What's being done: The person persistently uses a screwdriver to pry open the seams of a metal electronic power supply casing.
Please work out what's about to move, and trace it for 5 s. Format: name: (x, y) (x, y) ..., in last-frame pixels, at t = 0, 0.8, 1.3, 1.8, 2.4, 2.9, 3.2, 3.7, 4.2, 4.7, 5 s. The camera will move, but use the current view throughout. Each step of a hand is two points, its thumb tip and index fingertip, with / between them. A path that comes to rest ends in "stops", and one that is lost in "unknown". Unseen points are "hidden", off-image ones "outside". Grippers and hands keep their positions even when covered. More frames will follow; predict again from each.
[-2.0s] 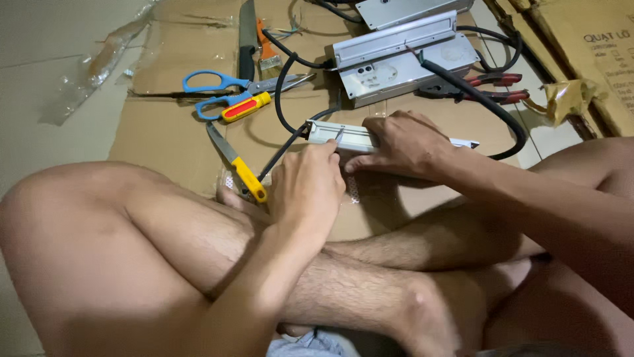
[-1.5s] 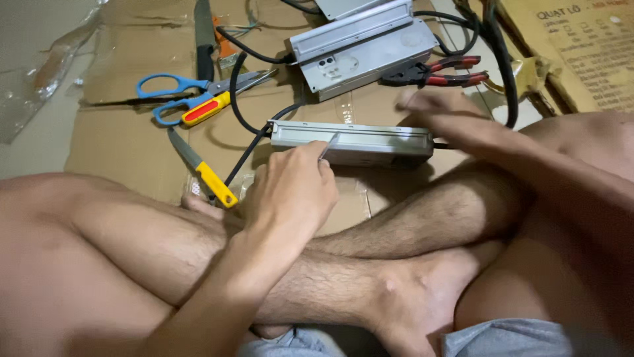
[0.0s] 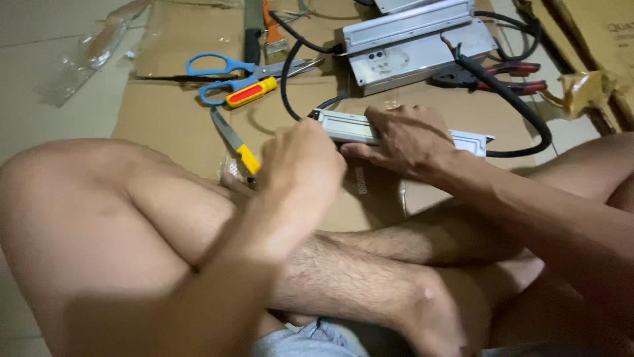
silver metal power supply with black cables: (398, 139) (400, 136) (402, 138) (400, 143) (399, 149) (393, 134) (360, 143) (360, 139) (402, 129) stops
screwdriver with thin metal shaft: hidden hidden (318, 121) hidden hidden (306, 125) (298, 128) (299, 139) (323, 148) (309, 138) (311, 131)
left hand: (312, 159)/(318, 166) (304, 142)/(318, 156) (327, 157)/(316, 134) (313, 140)/(330, 137) (302, 113)/(306, 115) (306, 133)/(312, 135) (309, 131)/(309, 143) (311, 146)/(313, 152) (321, 155)/(325, 170) (306, 149)/(313, 157) (306, 140)/(313, 133)
right hand: (344, 150)/(384, 136) (347, 145)/(376, 136) (353, 148)/(375, 137) (343, 146)/(376, 132) (345, 157)/(372, 141) (343, 122)/(378, 118) (316, 118)/(352, 124) (316, 137)/(353, 122) (348, 148)/(375, 118) (352, 108)/(373, 128) (355, 109)/(379, 130)

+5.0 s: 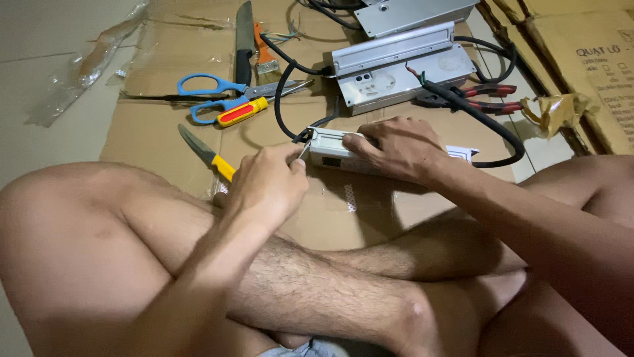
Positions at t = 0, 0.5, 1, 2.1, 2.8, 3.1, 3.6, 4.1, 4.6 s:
screwdriver with thin metal shaft: (302, 154) (302, 156) hidden (289, 128) (297, 127) (296, 128) (295, 125) (292, 109) (304, 113)
left hand: (297, 163)/(304, 154) (299, 168)/(312, 160) (293, 146)/(286, 149) (276, 137)/(289, 135) (285, 132)/(298, 138) (277, 131)/(287, 137) (281, 128)/(296, 134) (275, 103)/(287, 117) (285, 102)/(296, 117)
right hand: (344, 131)/(368, 151) (337, 151)/(371, 147) (336, 175)/(367, 148) (340, 169)/(363, 145) (340, 165)/(365, 146) stops

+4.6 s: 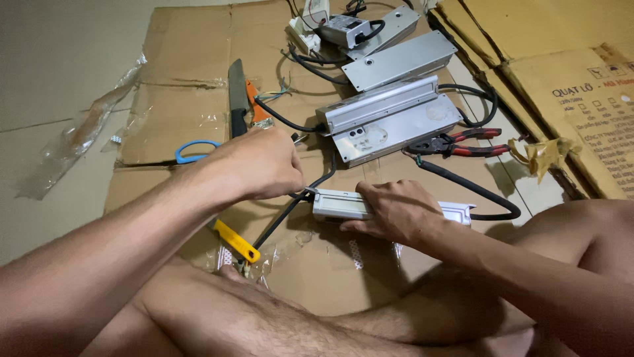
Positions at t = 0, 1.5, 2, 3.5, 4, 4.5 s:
screwdriver with thin metal shaft: (307, 189) (306, 187) (310, 186) (309, 203) (306, 214) (300, 197)
left hand: (288, 182)/(299, 193) (290, 180)/(301, 191) (302, 176)/(294, 187) (298, 211)/(288, 234) (299, 218)/(292, 225) (292, 198)/(282, 205)
right hand: (346, 226)/(362, 200) (347, 228)/(363, 201) (348, 227)/(362, 199) (353, 187)/(366, 208) (351, 194)/(365, 206) (424, 200)/(440, 210)

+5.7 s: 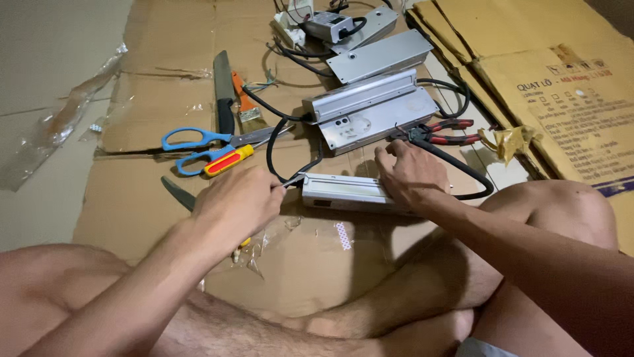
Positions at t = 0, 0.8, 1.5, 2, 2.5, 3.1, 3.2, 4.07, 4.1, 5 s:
screwdriver with thin metal shaft: (287, 183) (284, 189) (298, 173) (289, 190) (296, 208) (296, 189) hidden hidden hidden (298, 183)
left hand: (275, 192)/(276, 213) (265, 192)/(279, 195) (275, 182)/(270, 185) (277, 197)/(288, 190) (296, 216)/(305, 203) (283, 206)/(303, 215) (282, 206)/(297, 218) (289, 209)/(296, 211) (290, 214)/(299, 217) (296, 201)/(302, 193)
right hand: (380, 150)/(390, 156) (373, 156)/(384, 167) (373, 154)/(384, 170) (355, 185)/(368, 186) (351, 175)/(373, 192) (315, 198)/(345, 192) (317, 215)/(346, 189) (325, 210)/(348, 185) (323, 210)/(349, 185) (328, 207)/(344, 183)

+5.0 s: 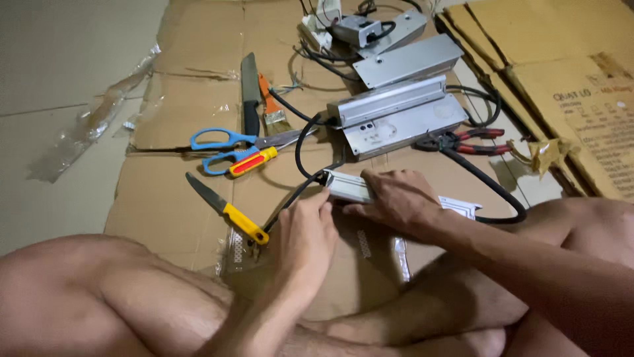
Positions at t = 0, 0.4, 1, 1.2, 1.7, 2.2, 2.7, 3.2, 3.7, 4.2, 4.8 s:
left hand: (322, 206)/(327, 198) (322, 191)/(323, 194) (322, 209)/(329, 201) (322, 208)/(321, 196) (331, 191)/(338, 201) (328, 206)/(335, 201) (310, 196)/(324, 213) (310, 209)/(318, 225) (305, 216)/(311, 220) (317, 212)/(323, 211) (313, 199)/(315, 199)

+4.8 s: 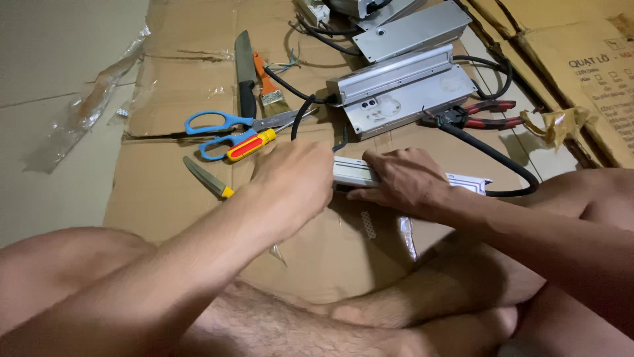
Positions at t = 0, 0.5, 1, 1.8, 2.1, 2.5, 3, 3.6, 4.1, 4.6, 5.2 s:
silver metal power supply with black cables: (406, 181) (404, 178) (407, 187) (410, 192) (409, 191) (409, 190) (410, 191) (412, 197) (416, 218) (408, 191) (406, 185)
screwdriver with thin metal shaft: hidden hidden (317, 203) (311, 202) (318, 200) (330, 196) (324, 208) (308, 218) (317, 230) (317, 217) (312, 205)
left hand: (315, 177)/(317, 178) (328, 188)/(331, 178) (308, 211)/(331, 197) (290, 209)/(308, 227) (304, 205)/(303, 238) (312, 198)/(309, 215) (315, 221)/(322, 213) (308, 232)/(310, 228) (312, 244)/(317, 239) (311, 234)/(319, 235) (304, 219)/(319, 203)
right hand: (355, 197)/(372, 171) (354, 192)/(370, 168) (356, 204)/(373, 185) (359, 220)/(374, 192) (361, 219)/(372, 192) (362, 226)/(371, 191) (362, 222)/(372, 188) (362, 218)/(384, 197) (377, 239)/(370, 198) (383, 191)/(394, 172) (377, 196)/(395, 167)

